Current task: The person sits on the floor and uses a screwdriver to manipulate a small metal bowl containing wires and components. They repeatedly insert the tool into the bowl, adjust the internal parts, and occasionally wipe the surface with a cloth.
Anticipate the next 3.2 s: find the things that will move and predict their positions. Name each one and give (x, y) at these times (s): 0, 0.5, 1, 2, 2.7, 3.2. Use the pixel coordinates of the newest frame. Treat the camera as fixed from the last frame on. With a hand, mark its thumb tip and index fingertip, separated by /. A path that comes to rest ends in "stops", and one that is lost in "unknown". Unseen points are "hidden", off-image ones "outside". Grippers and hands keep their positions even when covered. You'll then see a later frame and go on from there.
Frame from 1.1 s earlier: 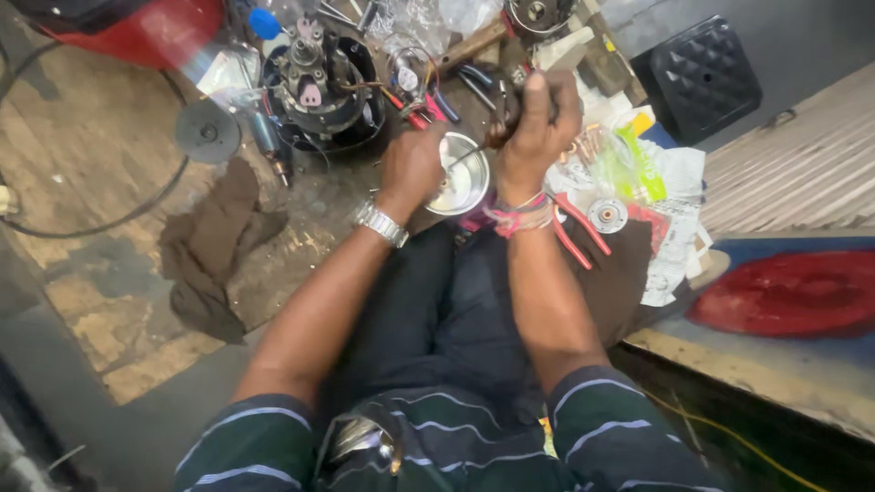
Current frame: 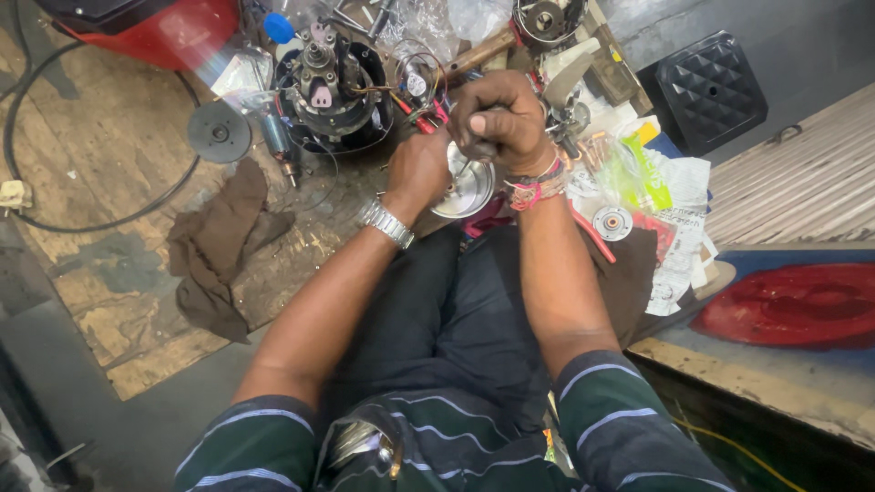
screwdriver: (473, 150) (472, 150) (485, 141) (473, 142) (475, 135) (477, 125)
right hand: (478, 120)/(472, 139) (474, 127)/(470, 143) (525, 93)/(508, 103) (480, 108)/(467, 106) (485, 89)/(472, 100) (510, 95)/(490, 95)

